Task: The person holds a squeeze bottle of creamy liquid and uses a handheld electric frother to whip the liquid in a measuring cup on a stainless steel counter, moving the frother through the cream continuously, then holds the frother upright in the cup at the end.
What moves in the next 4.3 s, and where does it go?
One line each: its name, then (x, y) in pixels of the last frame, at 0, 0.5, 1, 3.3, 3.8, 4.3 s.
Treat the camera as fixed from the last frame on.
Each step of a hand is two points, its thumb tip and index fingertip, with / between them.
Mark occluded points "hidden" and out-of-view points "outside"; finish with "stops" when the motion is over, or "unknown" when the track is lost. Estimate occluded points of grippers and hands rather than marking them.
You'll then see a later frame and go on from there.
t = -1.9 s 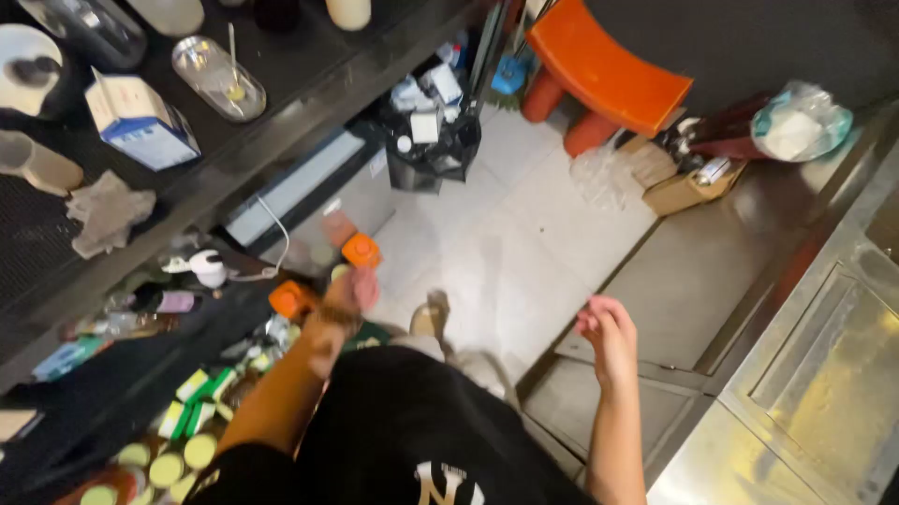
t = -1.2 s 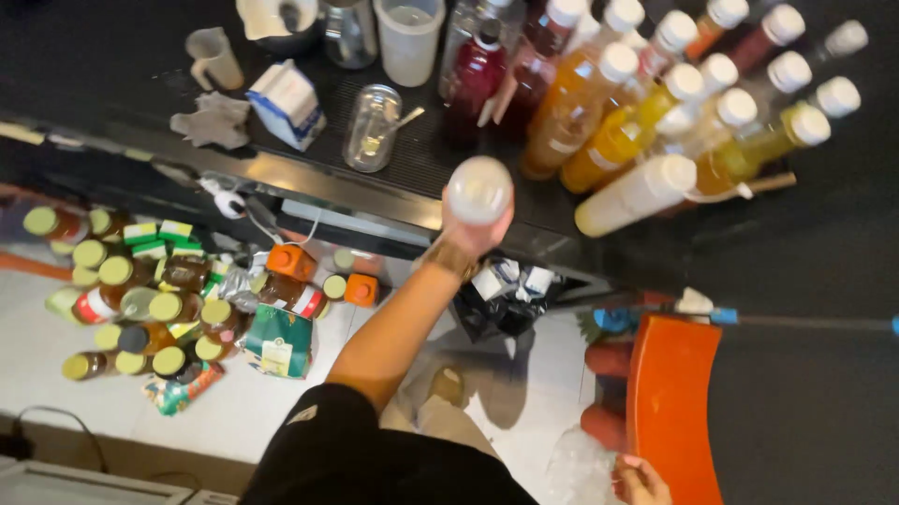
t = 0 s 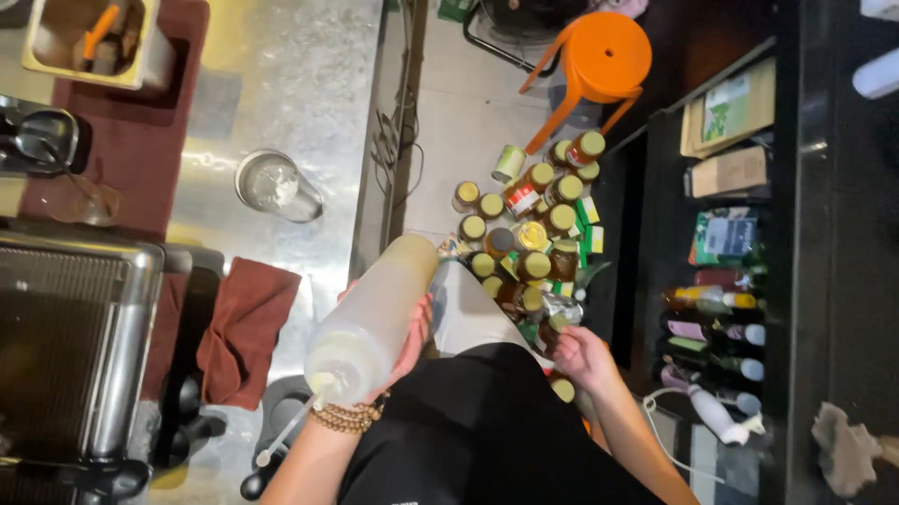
translucent squeeze bottle: (372, 320) outside hidden (192, 6) hidden hidden
left hand: (344, 281)/(419, 291) outside unknown
right hand: (566, 328)/(560, 330) (590, 188)/(581, 191) outside outside unknown

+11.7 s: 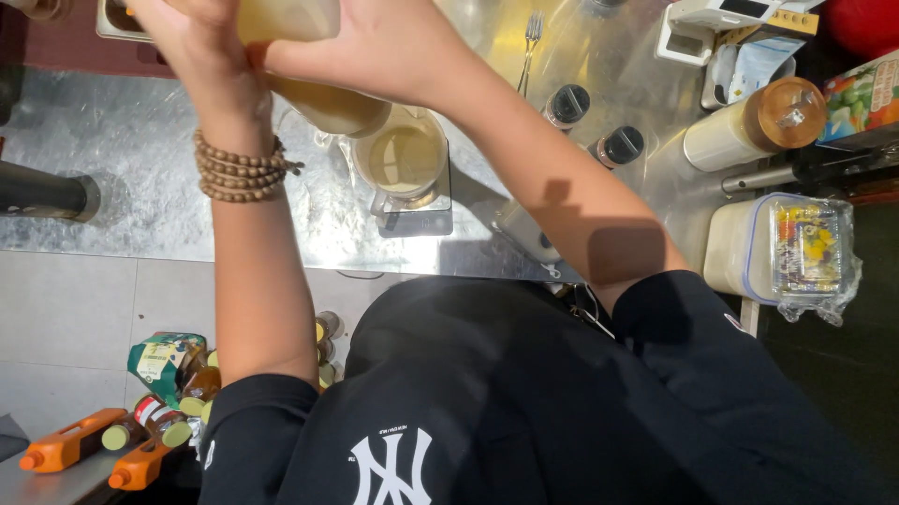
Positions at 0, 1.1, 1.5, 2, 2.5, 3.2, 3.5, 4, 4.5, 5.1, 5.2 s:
translucent squeeze bottle: (306, 56) (209, 149) (222, 148) stops
clear plastic measuring cup: (400, 153) (400, 153) (400, 153) (393, 161) (526, 226) (533, 229) (541, 221) (547, 218) (548, 219) (543, 220) (539, 217)
white and grey electric hand mixer: (525, 231) (525, 231) (596, 190) (663, 210) (739, 231) (632, 179) (645, 211) (657, 232) (714, 196) (731, 195) (724, 209)
left hand: (234, 3)/outside (190, 159)/(212, 140) (248, 199)/(281, 170) (365, 200)/(385, 230) (481, 223)/(483, 230) (492, 223)/(488, 246) (498, 219)/(504, 233) (506, 216)/(501, 241) (518, 217)/(504, 243) (513, 214)/(501, 240) (509, 210)/(498, 238)
right hand: (271, 60)/(283, 2) (618, 224)/(613, 224) (573, 220)/(571, 223) (641, 278)/(651, 265) (739, 341)/(762, 293) (670, 237)/(643, 279) (660, 280)/(632, 303) (650, 301)/(611, 315) (695, 265)/(653, 294) (677, 267)/(645, 289) (686, 271)/(651, 299)

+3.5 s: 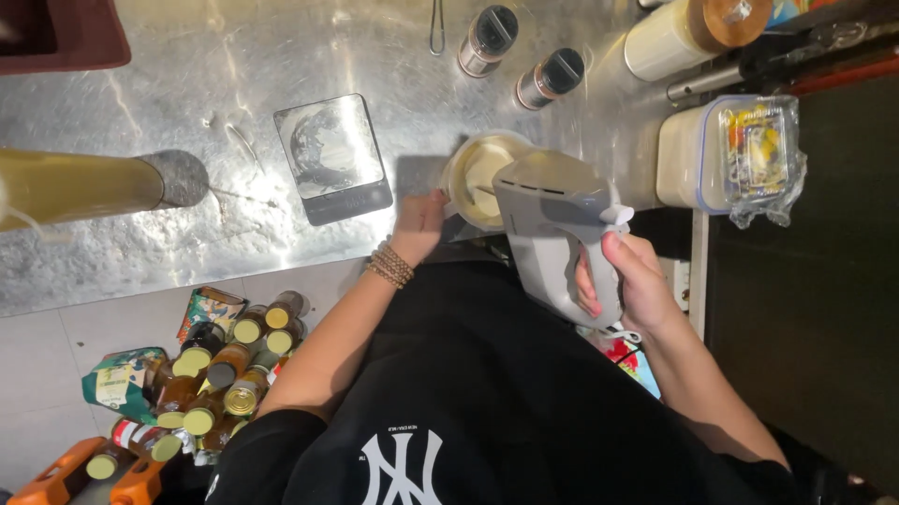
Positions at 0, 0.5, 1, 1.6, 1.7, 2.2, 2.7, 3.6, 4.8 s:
clear plastic measuring cup: (489, 181) (495, 177) (495, 179) (490, 181) (486, 179) (476, 174) (449, 162) (448, 155) (458, 158)
white and grey electric hand mixer: (559, 236) (584, 238) (633, 222) (657, 204) (652, 220) (651, 229) (664, 227) (649, 188) (660, 174)
left hand: (439, 193)/(449, 205) (448, 189)/(448, 215) (459, 189)/(451, 218) (453, 188)/(446, 216) (448, 183)/(443, 214) (432, 172)/(437, 184) (396, 150)/(412, 171) (401, 162)/(410, 202) (410, 172)/(409, 189)
right hand: (610, 240)/(585, 266) (601, 265)/(566, 283) (642, 221)/(604, 256) (625, 227)/(596, 252) (634, 231)/(603, 262) (613, 242)/(597, 289) (613, 224)/(576, 261) (627, 218)/(577, 239) (622, 185)/(581, 214)

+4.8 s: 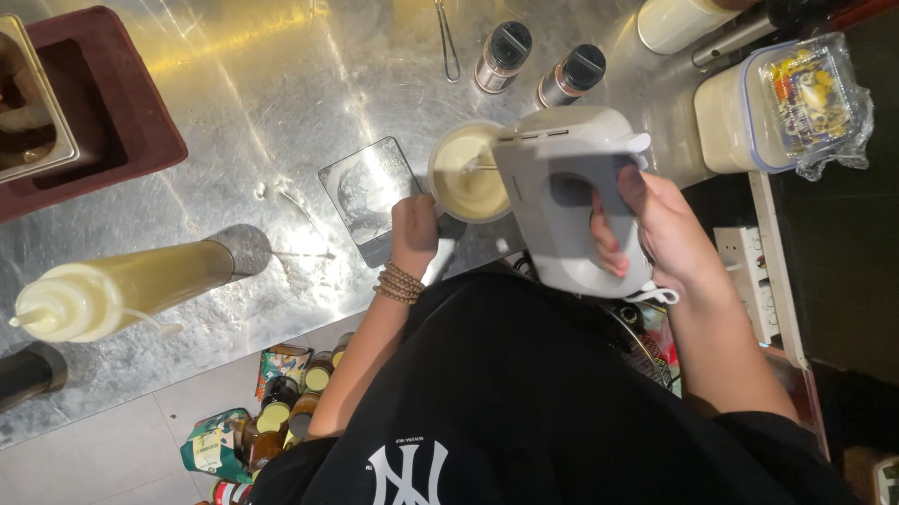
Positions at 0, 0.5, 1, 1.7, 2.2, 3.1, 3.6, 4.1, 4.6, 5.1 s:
white and grey electric hand mixer: (573, 201) (572, 199) (561, 202) (543, 225) (549, 222) (552, 232) (569, 212) (565, 209) stops
left hand: (427, 198)/(430, 213) (429, 196)/(437, 202) (427, 205)/(429, 211) (429, 220)/(427, 202) (433, 224)/(427, 205) (433, 218)/(429, 215) (437, 211)/(426, 220) stops
right hand: (629, 171)/(596, 206) (629, 165)/(600, 205) (595, 200)/(575, 217) (578, 223)/(573, 259) (586, 217)/(579, 256) (588, 226)/(578, 263) (627, 188)/(599, 222) (622, 181)/(592, 216) (611, 186)/(585, 212) (581, 227)/(578, 245)

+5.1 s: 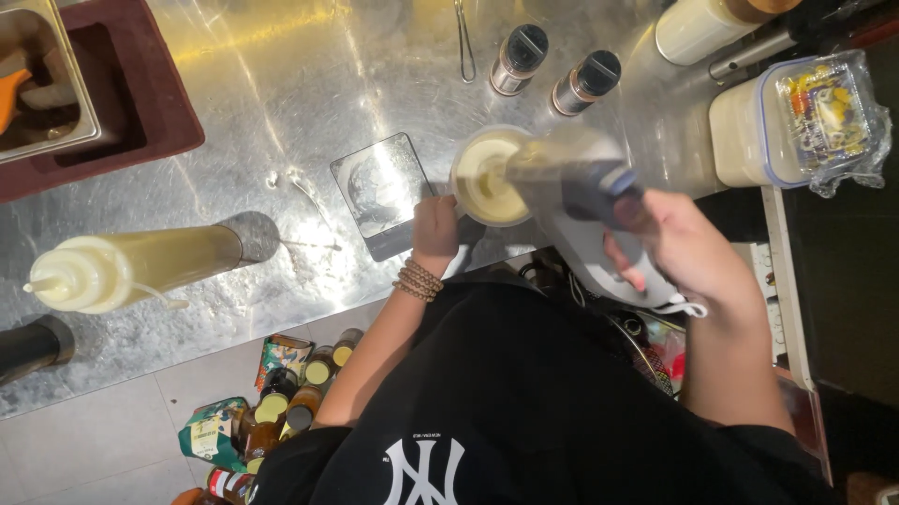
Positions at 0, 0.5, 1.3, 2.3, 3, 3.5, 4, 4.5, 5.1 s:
white and grey electric hand mixer: (590, 210) (574, 228) (568, 226) (591, 223) (569, 206) (578, 225) (580, 219) (570, 227) (567, 237)
right hand: (607, 234)/(602, 252) (603, 250)/(601, 275) (612, 220)/(600, 241) (604, 225)/(606, 254) (597, 188)/(591, 230) (602, 229)/(602, 262) (634, 197)/(603, 232) (593, 241)/(592, 265) (606, 239)/(595, 275)

